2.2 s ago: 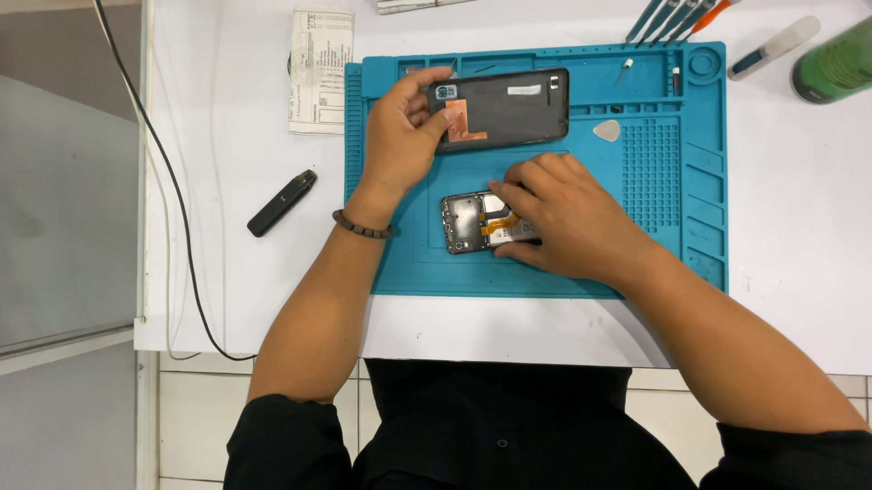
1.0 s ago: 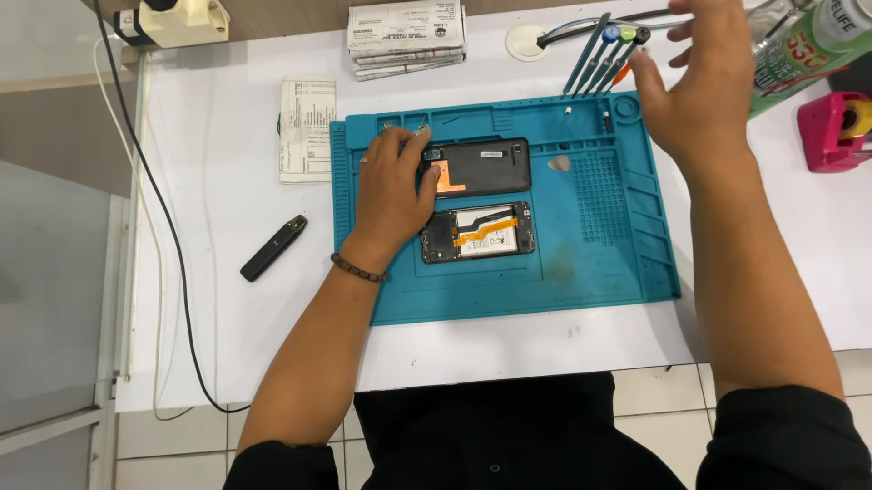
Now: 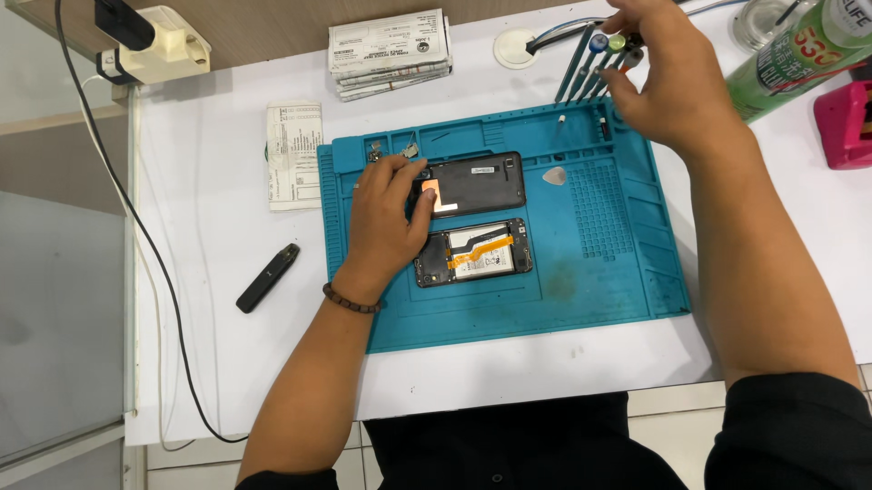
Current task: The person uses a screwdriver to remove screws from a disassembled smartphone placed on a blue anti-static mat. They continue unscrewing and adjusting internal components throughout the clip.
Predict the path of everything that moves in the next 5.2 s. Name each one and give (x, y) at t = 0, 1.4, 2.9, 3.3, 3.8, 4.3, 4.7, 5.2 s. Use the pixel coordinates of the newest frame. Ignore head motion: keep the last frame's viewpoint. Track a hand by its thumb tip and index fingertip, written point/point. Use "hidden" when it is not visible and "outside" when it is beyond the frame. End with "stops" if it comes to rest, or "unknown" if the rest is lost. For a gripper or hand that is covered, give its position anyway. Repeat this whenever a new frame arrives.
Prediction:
opened smartphone with exposed battery: (473, 253) (473, 253) (474, 252) (469, 263) (463, 276) stops
gray precision screwdriver with black cap: (617, 64) (618, 71) (562, 188) (552, 189) (528, 216) stops
left hand: (430, 189)/(426, 161) (431, 190)/(426, 167) (484, 286)/(495, 218) (481, 295)/(493, 236) (491, 307)/(489, 237) (501, 294)/(493, 238) stops
right hand: (609, 74)/(609, 12) (615, 66)/(624, 35) (555, 174)/(560, 158) (542, 202)/(547, 162) (513, 223)/(518, 179) (514, 219)/(527, 183) stops

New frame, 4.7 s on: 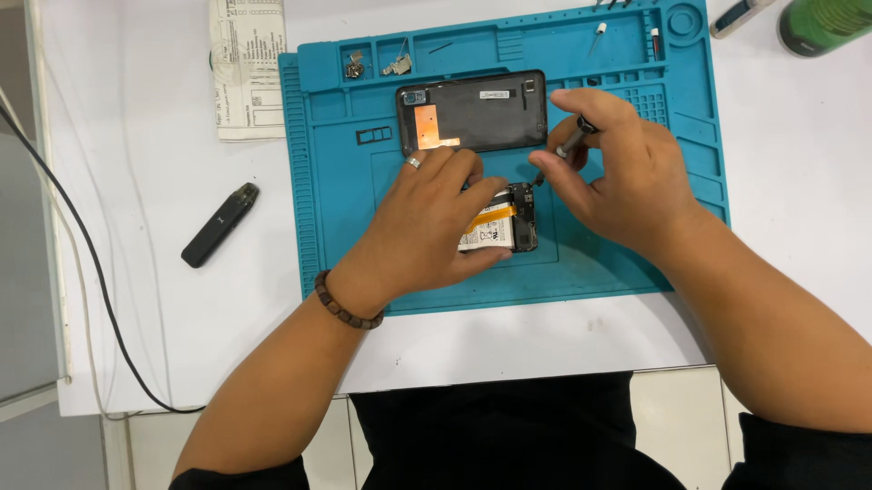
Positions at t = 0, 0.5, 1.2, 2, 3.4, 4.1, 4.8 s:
gray precision screwdriver with black cap: (563, 151) (561, 153) (559, 155) (548, 169) (556, 163) stops
left hand: (510, 256)/(500, 184) (508, 256)/(499, 187) (508, 257)/(500, 187) (509, 256)/(499, 188) (509, 257)/(500, 190) (509, 256)/(509, 191) (513, 253)/(520, 193)
right hand: (536, 152)/(560, 102) (537, 158)/(559, 103) (533, 162)/(556, 107) (530, 181)/(540, 139) (533, 176)/(553, 142) (539, 172)/(562, 134) (545, 173)/(557, 135)

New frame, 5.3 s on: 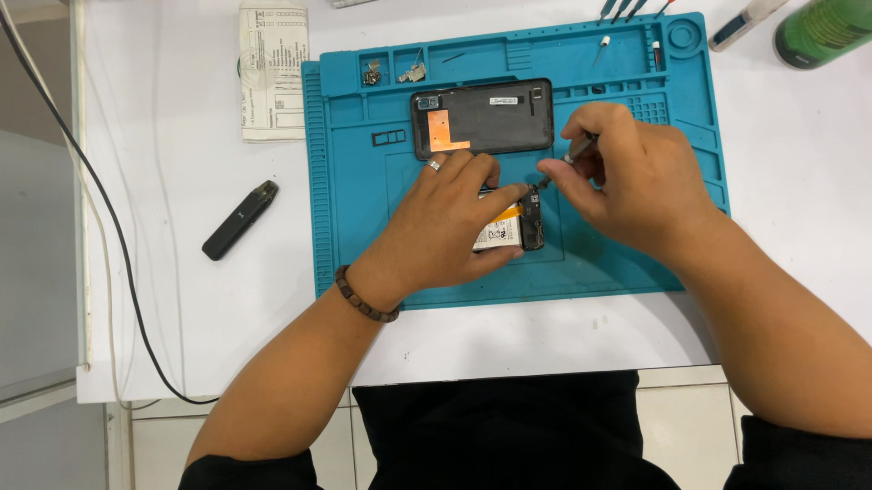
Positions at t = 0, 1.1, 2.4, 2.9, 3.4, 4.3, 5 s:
gray precision screwdriver with black cap: (570, 158) (564, 166) (570, 160) (578, 155) (588, 148) (588, 152) (566, 156)
left hand: (520, 253)/(523, 189) (519, 254)/(517, 188) (519, 255)/(519, 176) (519, 242)/(513, 176) (503, 187)/(497, 192) (474, 178)/(479, 150) (510, 258)/(505, 196)
right hand: (547, 169)/(576, 129) (533, 178)/(574, 143) (551, 172)/(579, 129) (566, 168)/(582, 129) (567, 151)/(616, 117) (576, 160)/(602, 123) (555, 165)/(576, 123)

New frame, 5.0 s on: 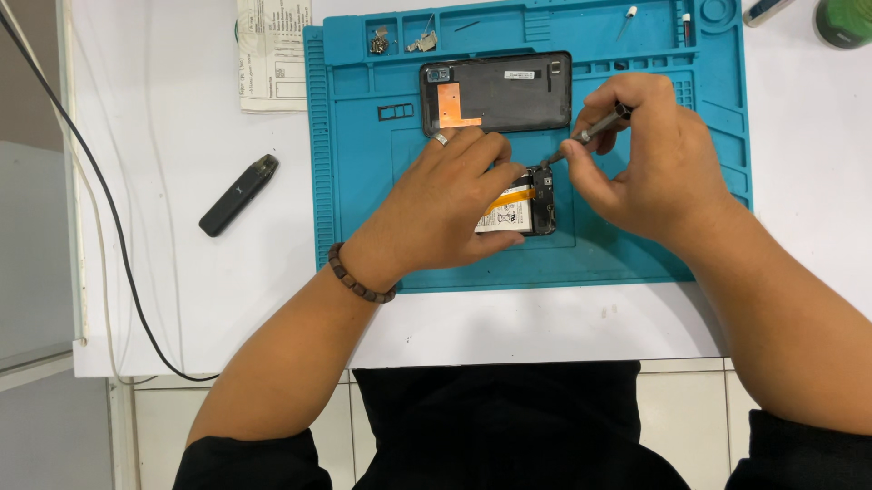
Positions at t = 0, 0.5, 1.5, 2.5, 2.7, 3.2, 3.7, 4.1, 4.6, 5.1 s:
gray precision screwdriver with black cap: (585, 136) (570, 147) (572, 139) (573, 137) (578, 132) (571, 141) (575, 139) (581, 136) (580, 139) (573, 145)
right hand: (572, 146)/(598, 101) (543, 156)/(574, 119) (552, 153)/(578, 119) (569, 157)/(574, 112) (547, 155)/(590, 99) (570, 162)/(570, 123) (561, 158)/(573, 128) (546, 148)/(597, 107) (546, 159)/(591, 116) (570, 164)/(568, 136)

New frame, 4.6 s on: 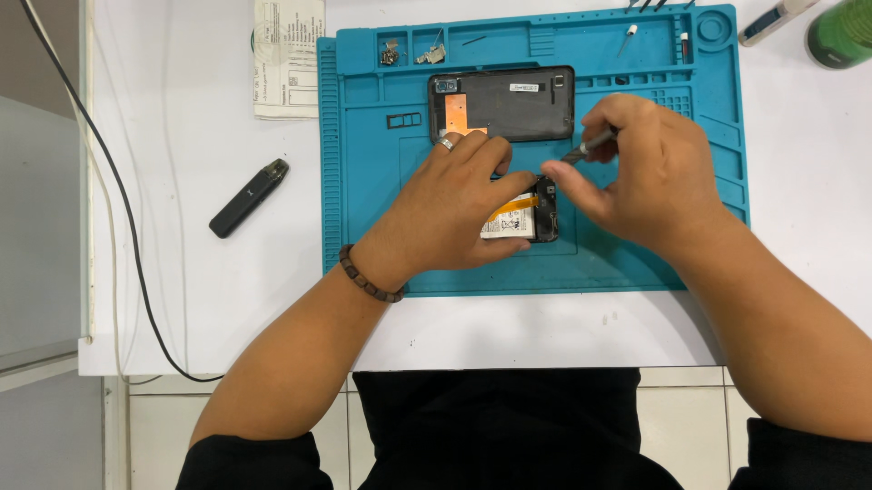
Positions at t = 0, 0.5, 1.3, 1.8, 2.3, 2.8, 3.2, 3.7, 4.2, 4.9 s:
gray precision screwdriver with black cap: (583, 150) (576, 155) (584, 150) (586, 151) (587, 152) (597, 149) (593, 149) (602, 142) (613, 138) (599, 162)
left hand: (524, 246)/(528, 184) (524, 246)/(525, 184) (521, 248)/(519, 176) (527, 248)/(523, 174) (529, 236)/(520, 173) (524, 202)/(522, 161) (523, 202)/(523, 168) (537, 192)/(533, 168) (487, 116)/(486, 120) (523, 240)/(521, 173)
right hand: (550, 168)/(593, 128) (573, 173)/(572, 146) (554, 164)/(597, 122) (551, 176)/(593, 128) (572, 155)/(584, 129) (576, 146)/(606, 124) (575, 143)/(602, 121) (587, 136)/(621, 113) (590, 139)/(628, 113) (589, 153)/(601, 133)

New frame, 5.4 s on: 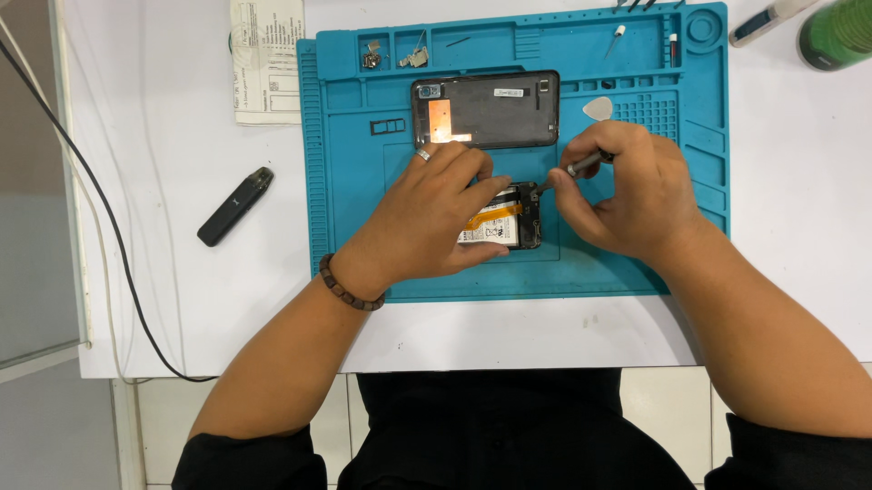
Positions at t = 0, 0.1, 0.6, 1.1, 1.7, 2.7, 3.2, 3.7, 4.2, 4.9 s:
gray precision screwdriver with black cap: (571, 170) (570, 170) (562, 182) (551, 188) (555, 182) (559, 181) (559, 181) (559, 181) (565, 174) (575, 164)
left hand: (503, 250)/(501, 190) (503, 250)/(501, 190) (503, 249)/(499, 189) (504, 250)/(500, 192) (505, 253)/(507, 185) (504, 252)/(508, 184) (504, 254)/(506, 185) (503, 259)/(508, 184) (499, 254)/(505, 177) (501, 251)/(508, 172)
right hand: (558, 161)/(578, 147) (556, 162)/(577, 148) (544, 178)/(561, 164) (544, 196)/(539, 176) (560, 190)/(558, 170) (534, 190)/(567, 165) (526, 205)/(566, 163) (545, 197)/(561, 169) (560, 186)/(571, 157) (544, 178)/(591, 146)

